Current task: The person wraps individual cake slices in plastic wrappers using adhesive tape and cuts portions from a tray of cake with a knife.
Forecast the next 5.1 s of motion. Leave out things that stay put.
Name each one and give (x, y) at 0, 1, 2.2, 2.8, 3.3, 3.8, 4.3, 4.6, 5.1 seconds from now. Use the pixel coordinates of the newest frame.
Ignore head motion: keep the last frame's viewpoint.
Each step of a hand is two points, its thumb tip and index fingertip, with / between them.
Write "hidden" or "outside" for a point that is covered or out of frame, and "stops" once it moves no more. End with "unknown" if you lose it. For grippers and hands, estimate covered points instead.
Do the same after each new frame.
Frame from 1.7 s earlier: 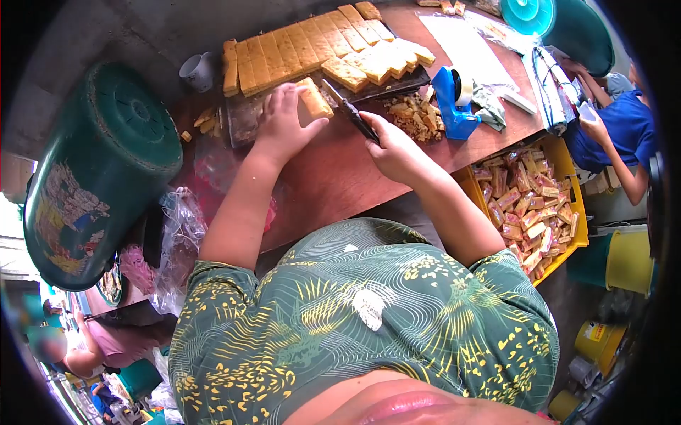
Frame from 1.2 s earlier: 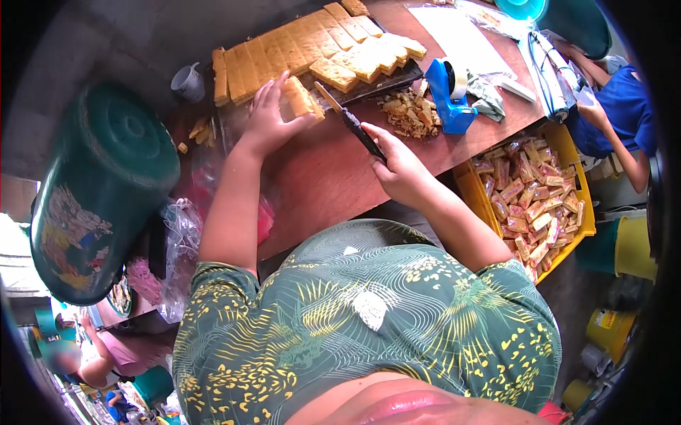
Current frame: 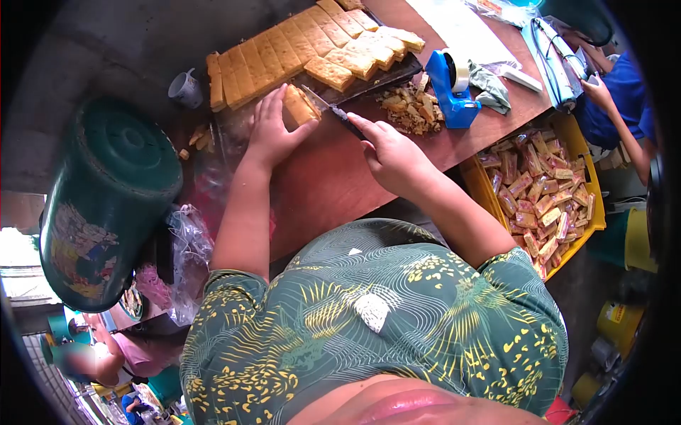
right hand: (367, 148)/(353, 117) (381, 139)/(359, 117) (372, 145)/(358, 118) (376, 140)/(356, 117) (385, 137)/(362, 115) (385, 121)/(358, 104) (384, 129)/(359, 107) (381, 129)/(360, 106) (370, 143)/(354, 114)

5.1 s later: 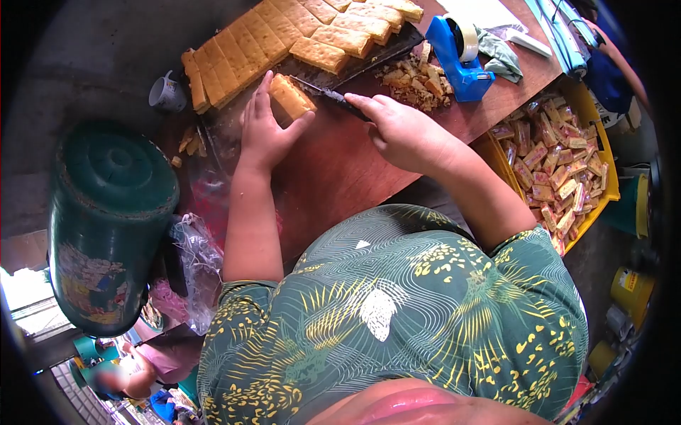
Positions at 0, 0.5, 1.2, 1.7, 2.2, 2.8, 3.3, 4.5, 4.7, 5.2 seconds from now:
black-handled knife: (333, 96) (329, 105) (313, 97) (315, 94) (337, 78) (349, 87) (321, 95) (294, 114) (303, 108) (292, 112)
golden cake slice: (292, 97) (293, 97) (291, 97) (292, 98) (291, 95) (268, 84) (261, 102) (260, 100) (258, 104) (252, 110)
left hand: (310, 116)/(267, 73) (311, 116)/(272, 74) (310, 117)/(273, 77) (311, 116)/(276, 77) (307, 89)/(243, 63) (267, 103)/(246, 52) (270, 110)/(261, 84) (257, 101)/(247, 86) (252, 107)/(243, 86) (247, 136)/(230, 114)
right hand: (374, 128)/(353, 97) (368, 143)/(346, 108) (355, 150)/(332, 106) (352, 133)/(330, 99) (367, 114)/(350, 85) (386, 127)/(364, 90) (362, 133)/(336, 96) (339, 148)/(315, 114) (344, 143)/(321, 108) (333, 144)/(310, 109)

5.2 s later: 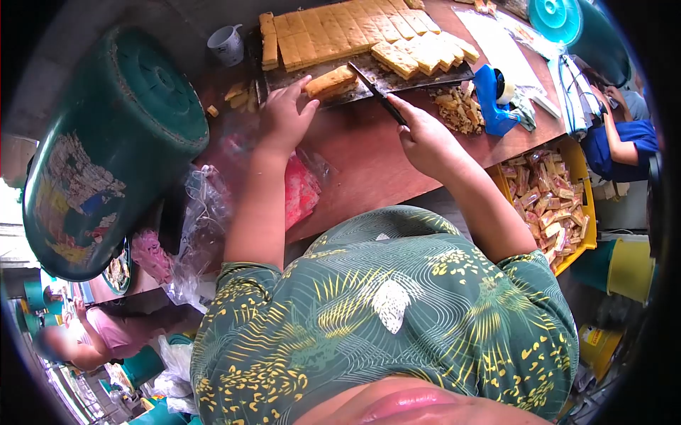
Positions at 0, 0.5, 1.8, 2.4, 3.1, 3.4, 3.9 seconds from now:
black-handled knife: (377, 93) (380, 95) (370, 89) (371, 86) (366, 89) (368, 89) (394, 106)
golden cake slice: (330, 82) (334, 82) (335, 82) (343, 79) (337, 83) (341, 80) (344, 80)
left hand: (315, 103)/(308, 77) (316, 98)/(311, 79) (344, 89)/(346, 78) stops
right hand: (403, 130)/(391, 97) (406, 132)/(394, 97) (397, 130)/(380, 95) (397, 124)/(383, 90) (395, 131)/(379, 97) (392, 128)/(377, 96) (424, 144)/(407, 111)

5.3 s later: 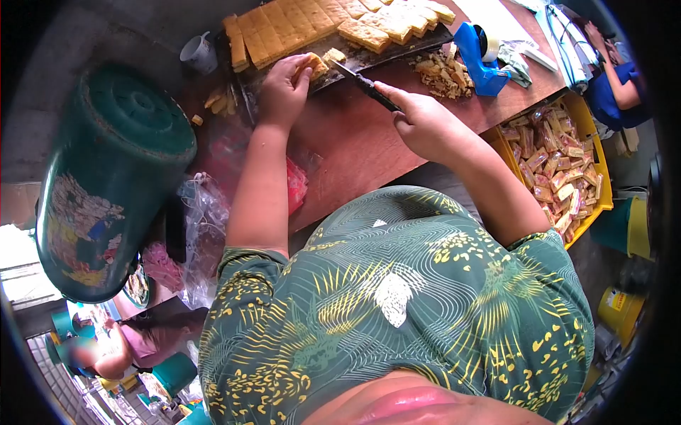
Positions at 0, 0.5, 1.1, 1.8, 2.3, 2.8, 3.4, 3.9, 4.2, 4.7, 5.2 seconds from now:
black-handled knife: (365, 84) (359, 85) (364, 82) (369, 76) (397, 100) (548, 121) (548, 121) (548, 121) (548, 121) (548, 121) hidden
golden cake slice: (313, 67) (312, 67) (312, 67) (307, 68) (296, 73) (284, 79) (357, 97) (420, 74) (427, 81) (423, 84) (424, 74)
clear plastic wrapper: hidden hidden hidden hidden hidden hidden hidden (256, 160) (272, 154) (355, 130) (373, 130)
left hand: (309, 68)/(307, 58) (309, 69)/(308, 57) (309, 69)/(307, 57) (309, 72)/(305, 55) (261, 93)/(255, 82) (266, 162)/(253, 160) (271, 172)/(254, 164) (253, 169)/(249, 171) (252, 144)/(258, 132) (382, 148)/(377, 135) (422, 102)/(421, 95)
right hand: (396, 118)/(378, 87) (397, 118)/(374, 87) (402, 116)/(379, 84) (411, 106)/(389, 76) (443, 123)/(422, 100) (298, 81)/(285, 68) (364, 117)/(353, 87) (427, 82)/(409, 76) (440, 87)/(418, 81) (438, 86)/(415, 80) (435, 81)/(414, 75)

